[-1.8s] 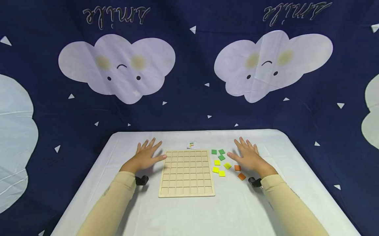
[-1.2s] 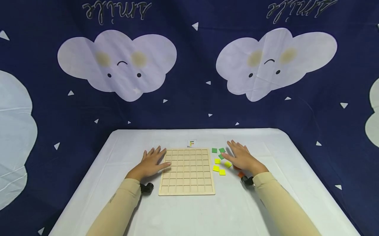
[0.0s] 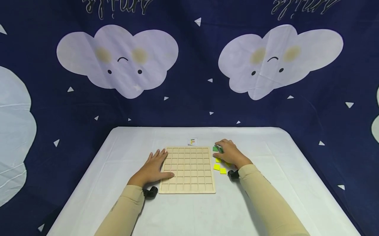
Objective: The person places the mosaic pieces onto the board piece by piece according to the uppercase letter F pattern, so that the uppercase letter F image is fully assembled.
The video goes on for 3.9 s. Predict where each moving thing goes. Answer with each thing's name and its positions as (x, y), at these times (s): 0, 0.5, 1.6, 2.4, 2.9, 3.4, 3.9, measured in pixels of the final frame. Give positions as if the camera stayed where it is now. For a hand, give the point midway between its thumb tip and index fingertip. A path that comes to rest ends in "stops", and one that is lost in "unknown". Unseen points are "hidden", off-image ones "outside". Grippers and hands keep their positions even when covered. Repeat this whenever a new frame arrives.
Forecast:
green square tile: (215, 149) (214, 150) (212, 149) (200, 148) (191, 151) (184, 156) (181, 157)
right hand: (215, 149) (215, 151) (213, 150) (201, 149) (191, 152) (185, 157) (182, 158)

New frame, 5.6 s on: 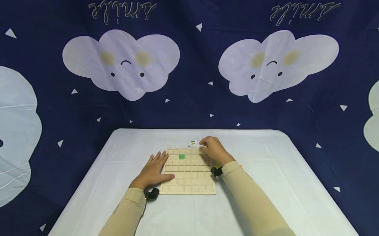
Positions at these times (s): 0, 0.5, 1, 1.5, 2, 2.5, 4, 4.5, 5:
green square tile: (222, 153) (222, 153) (221, 154) (221, 154) (221, 153) (219, 151) (198, 154) (193, 156) (188, 157)
right hand: (200, 147) (215, 145) (220, 151) (220, 153) (221, 153) (219, 151) (198, 154) (193, 155) (189, 156)

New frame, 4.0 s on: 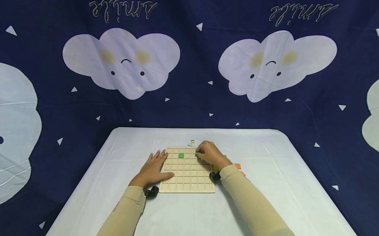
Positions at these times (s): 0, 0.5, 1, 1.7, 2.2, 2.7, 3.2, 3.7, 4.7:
green square tile: (197, 153) (193, 155) (188, 156) stops
right hand: (197, 153) (193, 154) (188, 155) (186, 156) (186, 156) (189, 154) (202, 149) (214, 147) (222, 156)

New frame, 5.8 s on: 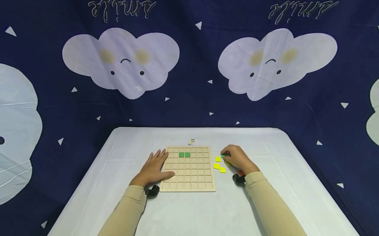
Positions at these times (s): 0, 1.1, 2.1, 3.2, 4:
green square tile: (223, 155) (208, 154) (194, 155) stops
right hand: (223, 156) (207, 153) (193, 155) (192, 155) (205, 152)

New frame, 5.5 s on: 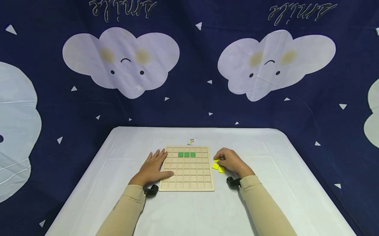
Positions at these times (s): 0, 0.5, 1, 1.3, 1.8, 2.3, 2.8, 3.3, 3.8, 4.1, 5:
yellow square tile: (217, 160) (216, 160) (214, 158) (210, 158) (201, 156) (194, 157) (187, 158) (181, 160) stops
right hand: (217, 161) (216, 160) (214, 159) (210, 158) (201, 157) (194, 157) (188, 159) (181, 160) (180, 161) (179, 161) (188, 160)

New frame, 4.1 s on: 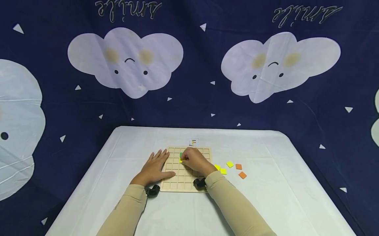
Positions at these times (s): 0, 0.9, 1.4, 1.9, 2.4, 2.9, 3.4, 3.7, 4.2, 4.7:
yellow square tile: (216, 168) (216, 168) (216, 168) (217, 168) (218, 169) (218, 169) (217, 169) (216, 169) (213, 167) (201, 167)
right hand: (181, 162) (190, 161) (208, 162) (218, 169) (217, 170) (217, 170) (217, 170) (217, 170) (213, 170) (203, 169)

